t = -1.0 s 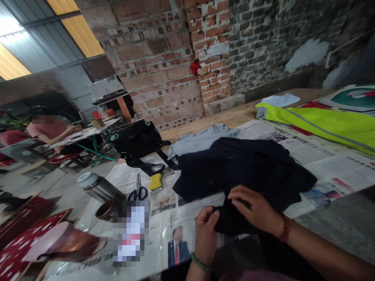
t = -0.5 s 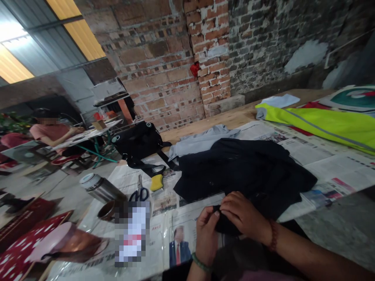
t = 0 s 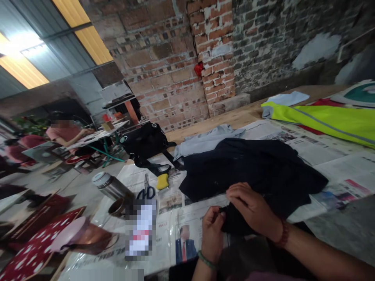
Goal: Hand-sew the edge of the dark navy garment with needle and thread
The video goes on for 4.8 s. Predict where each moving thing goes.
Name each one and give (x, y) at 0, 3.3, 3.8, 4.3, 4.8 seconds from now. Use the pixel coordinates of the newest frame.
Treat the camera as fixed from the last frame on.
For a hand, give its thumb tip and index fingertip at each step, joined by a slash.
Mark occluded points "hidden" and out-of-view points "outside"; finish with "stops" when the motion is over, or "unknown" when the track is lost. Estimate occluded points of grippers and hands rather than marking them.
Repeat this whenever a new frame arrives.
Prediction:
dark navy garment: (251, 178) (240, 177) stops
sewing needle with thread: hidden hidden (294, 158) (371, 136) (344, 124)
left hand: (225, 214)/(222, 213) (191, 192)/(194, 187) unknown

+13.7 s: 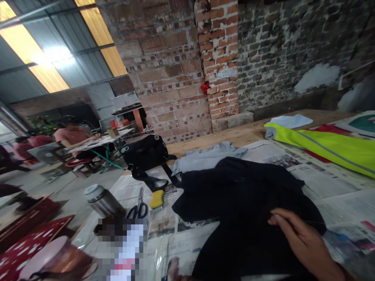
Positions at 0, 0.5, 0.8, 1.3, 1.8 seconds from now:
sewing needle with thread: (271, 212) (274, 220) (276, 224) (279, 232) (260, 227)

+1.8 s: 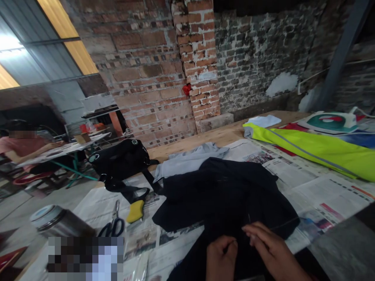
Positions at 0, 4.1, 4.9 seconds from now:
sewing needle with thread: (243, 229) (257, 243) (246, 247)
left hand: (233, 241)/(241, 246) (238, 246)/(241, 261) (239, 250)/(245, 252)
right hand: (251, 236)/(241, 230) (261, 251)/(258, 259) (251, 252)/(250, 264)

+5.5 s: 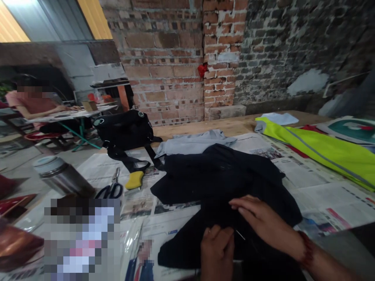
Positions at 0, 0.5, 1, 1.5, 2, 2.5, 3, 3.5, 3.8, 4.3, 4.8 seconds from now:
sewing needle with thread: (240, 234) (237, 225) (238, 229) (239, 200) (259, 148) (280, 117) (292, 107) (230, 215) (233, 223) (230, 222) (226, 225)
right hand: (243, 210)/(231, 205) (242, 224)/(234, 220) (240, 229)/(240, 235) (239, 189)/(240, 194) (262, 149)/(262, 146) (284, 117)/(282, 112) (299, 108)/(295, 103) (236, 210)/(231, 218) (239, 216)/(233, 227) (230, 214)/(221, 220) (228, 220)/(214, 214)

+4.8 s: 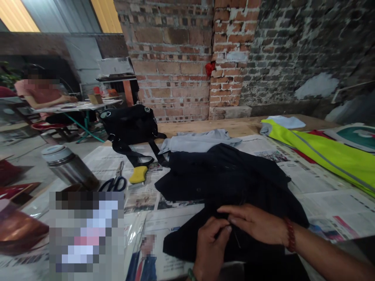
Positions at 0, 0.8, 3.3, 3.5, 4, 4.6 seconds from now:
sewing needle with thread: (230, 223) (230, 229) (240, 248) (236, 246) (232, 243) (222, 231)
left hand: (229, 227)/(236, 227) (226, 230)/(233, 235) (225, 237)/(222, 237) (224, 237)/(223, 236) (222, 239)/(224, 242) (220, 239)/(224, 238)
right hand: (231, 218)/(217, 212) (240, 237)/(229, 229) (245, 254)/(237, 262) (243, 253)/(235, 261) (238, 246)/(231, 257) (246, 220)/(230, 202)

